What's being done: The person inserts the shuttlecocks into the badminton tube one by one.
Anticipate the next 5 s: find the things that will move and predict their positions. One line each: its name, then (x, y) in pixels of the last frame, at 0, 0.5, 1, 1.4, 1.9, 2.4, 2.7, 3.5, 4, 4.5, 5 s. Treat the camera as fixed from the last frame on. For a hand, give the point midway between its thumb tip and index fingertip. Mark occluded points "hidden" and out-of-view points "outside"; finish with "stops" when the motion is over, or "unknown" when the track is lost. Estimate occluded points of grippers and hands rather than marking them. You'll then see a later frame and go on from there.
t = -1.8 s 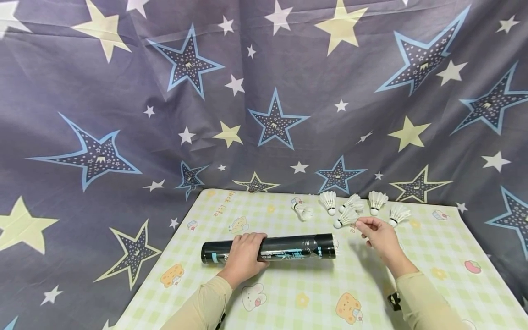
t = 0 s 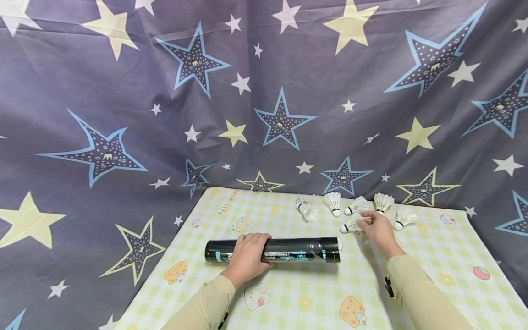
white feather shuttlecock: (352, 225) (353, 230) (356, 233) (360, 234) (369, 239) (366, 247) (361, 251) (344, 253) (343, 251) (343, 247) (342, 245)
right hand: (351, 217) (352, 222) (355, 230) (362, 232) (372, 236) (370, 242) (364, 245) (342, 247) (335, 244) (336, 238) (330, 246)

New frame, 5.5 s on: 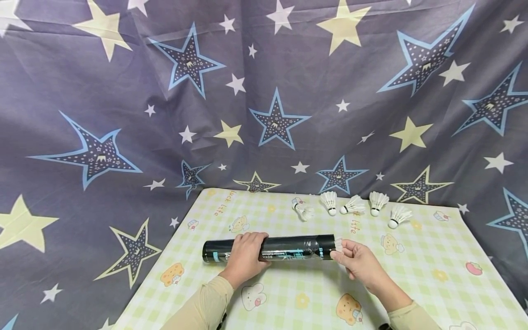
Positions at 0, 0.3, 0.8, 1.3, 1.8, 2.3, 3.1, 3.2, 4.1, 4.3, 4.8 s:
white feather shuttlecock: (398, 217) (398, 217) (398, 217) (398, 217) (398, 217) (396, 218) (390, 221) (389, 222) (384, 225) (383, 224) (385, 220)
right hand: (323, 250) (321, 251) (316, 253) (352, 235) (396, 217) (396, 214) (389, 216) stops

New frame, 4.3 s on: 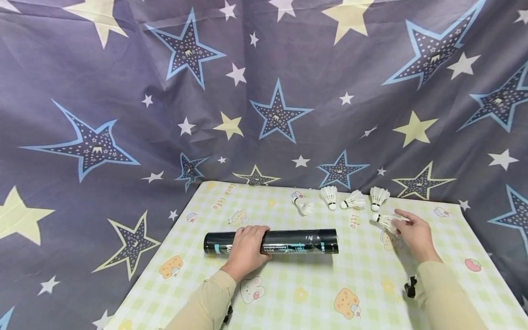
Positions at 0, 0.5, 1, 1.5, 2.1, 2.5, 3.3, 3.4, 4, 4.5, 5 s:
white feather shuttlecock: (384, 221) (386, 216) (387, 221) (379, 221) (369, 226) (356, 230) (354, 231) (351, 230) (349, 221) (350, 223) (348, 228)
right hand: (386, 215) (386, 213) (389, 218) (381, 218) (369, 222) (355, 224) (342, 225) (343, 224) (335, 233) (327, 235) (323, 239)

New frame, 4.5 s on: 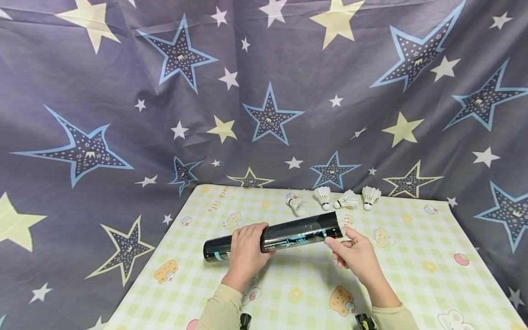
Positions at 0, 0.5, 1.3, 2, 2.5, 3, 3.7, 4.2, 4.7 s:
black badminton tube: (272, 237) (271, 238) (270, 243) (263, 241) (263, 243) stops
white feather shuttlecock: (370, 197) (370, 197) (370, 197) (370, 197) (366, 197) (365, 197) (355, 219) (343, 227) (335, 234)
left hand: (265, 236) (264, 237) (264, 241) (257, 239) (256, 241) (255, 244) stops
right hand: (320, 234) (316, 238) (320, 260) (360, 202) (359, 198) (360, 197) (356, 206) (345, 220) (330, 228)

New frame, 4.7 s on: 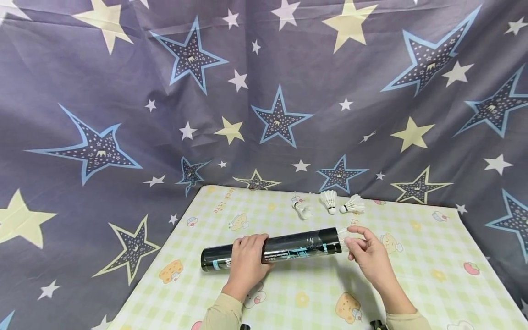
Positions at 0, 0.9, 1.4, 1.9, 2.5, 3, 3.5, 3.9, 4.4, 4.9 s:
right hand: (338, 232) (332, 242) (323, 251) (319, 257) (320, 258) (322, 266) (323, 268) (325, 261) (349, 237) (359, 204)

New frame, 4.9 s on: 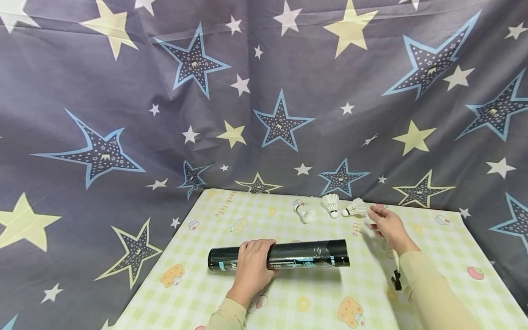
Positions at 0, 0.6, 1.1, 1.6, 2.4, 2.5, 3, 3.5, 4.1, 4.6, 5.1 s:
white feather shuttlecock: (355, 209) (351, 212) (352, 223) (361, 233) (361, 246) (363, 246) (363, 248) (361, 258) (355, 247) (359, 255) hidden
right hand: (362, 208) (349, 210) (351, 219) (361, 230) (363, 245) (364, 246) (366, 248) (356, 254) (345, 250) (329, 263) (330, 274)

